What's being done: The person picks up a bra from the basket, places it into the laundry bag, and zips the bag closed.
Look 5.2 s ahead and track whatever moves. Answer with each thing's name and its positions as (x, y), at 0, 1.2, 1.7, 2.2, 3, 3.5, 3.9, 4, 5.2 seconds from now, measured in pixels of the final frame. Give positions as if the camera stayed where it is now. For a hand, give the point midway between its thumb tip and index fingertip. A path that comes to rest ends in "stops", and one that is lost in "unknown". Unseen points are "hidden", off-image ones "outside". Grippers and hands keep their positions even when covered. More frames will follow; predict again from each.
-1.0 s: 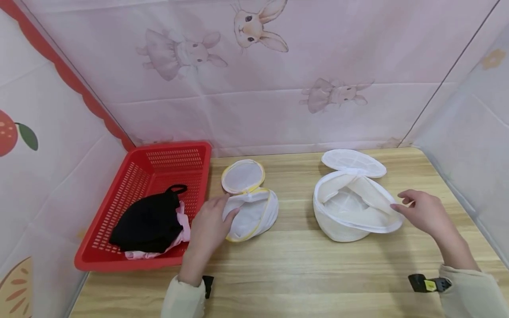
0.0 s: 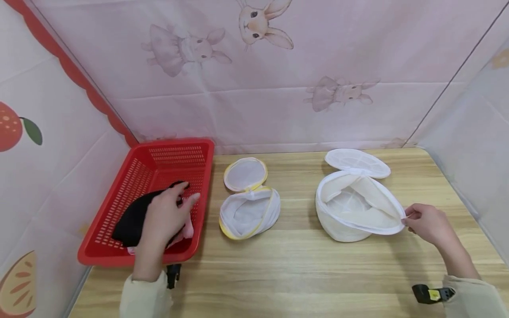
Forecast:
black bra: (137, 220) (137, 220) (150, 218) (153, 215) (160, 210) (161, 205) (158, 197) (157, 192) (160, 178)
right hand: (400, 219) (401, 217) (400, 218) (400, 218) (399, 218) (399, 214) (394, 207) (392, 205) (390, 207)

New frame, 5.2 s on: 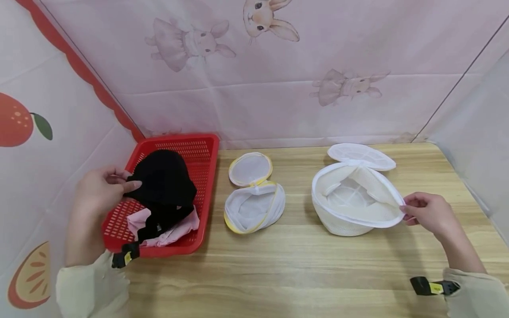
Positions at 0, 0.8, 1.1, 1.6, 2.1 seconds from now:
black bra: (161, 183) (202, 141) (236, 139) (276, 147) (294, 135)
left hand: (134, 181) (168, 140) (204, 139) (244, 146) (262, 132)

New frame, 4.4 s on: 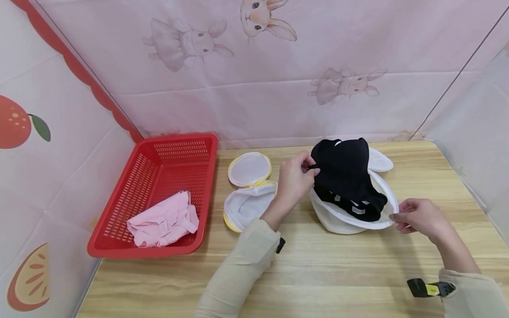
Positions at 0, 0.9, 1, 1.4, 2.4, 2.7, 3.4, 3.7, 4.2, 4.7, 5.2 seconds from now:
black bra: (344, 173) (350, 185) (348, 185) (343, 185) (353, 186) (355, 184) (357, 185) (353, 191) (353, 191) (353, 191) (355, 196)
large white mesh laundry bag: (348, 215) (350, 208) (350, 208) (349, 207) (348, 206) (348, 206) (349, 204) (353, 205) (353, 206) (354, 210) (353, 210)
left hand: (312, 169) (327, 181) (325, 183) (322, 185) (336, 188) (338, 188) (342, 191) (312, 173) (304, 183) (311, 182) (318, 183)
right hand: (389, 217) (387, 187) (387, 185) (388, 180) (373, 180) (374, 178) (393, 180) (401, 185) (402, 186) (386, 198) (371, 205)

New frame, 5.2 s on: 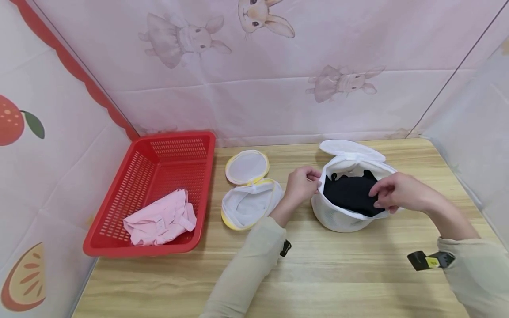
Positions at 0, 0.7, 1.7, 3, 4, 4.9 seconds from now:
left hand: (316, 180) (317, 181) (322, 188) (315, 189) (301, 175) (306, 180)
right hand: (369, 202) (359, 203) (349, 201) (364, 185) (388, 191) (389, 173)

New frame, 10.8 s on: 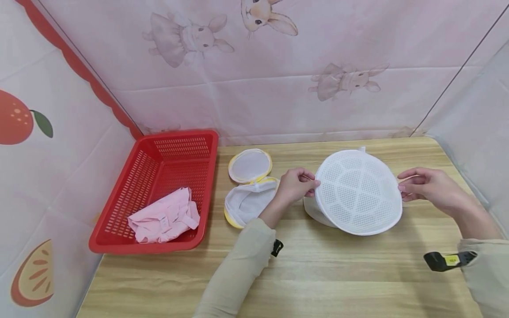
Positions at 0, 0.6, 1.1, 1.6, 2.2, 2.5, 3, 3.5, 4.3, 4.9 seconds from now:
large white mesh laundry bag: (356, 193) (355, 194) (355, 198) (354, 202) (354, 202) (355, 203) (355, 203) (355, 203) (353, 205) (352, 207)
left hand: (313, 182) (312, 185) (312, 187) (311, 192) (312, 192) (312, 192) (312, 193) (316, 181) stops
right hand: (393, 185) (386, 184) (387, 175) (373, 166) (373, 169) (374, 170) (375, 172) (378, 170) (375, 170) (384, 174)

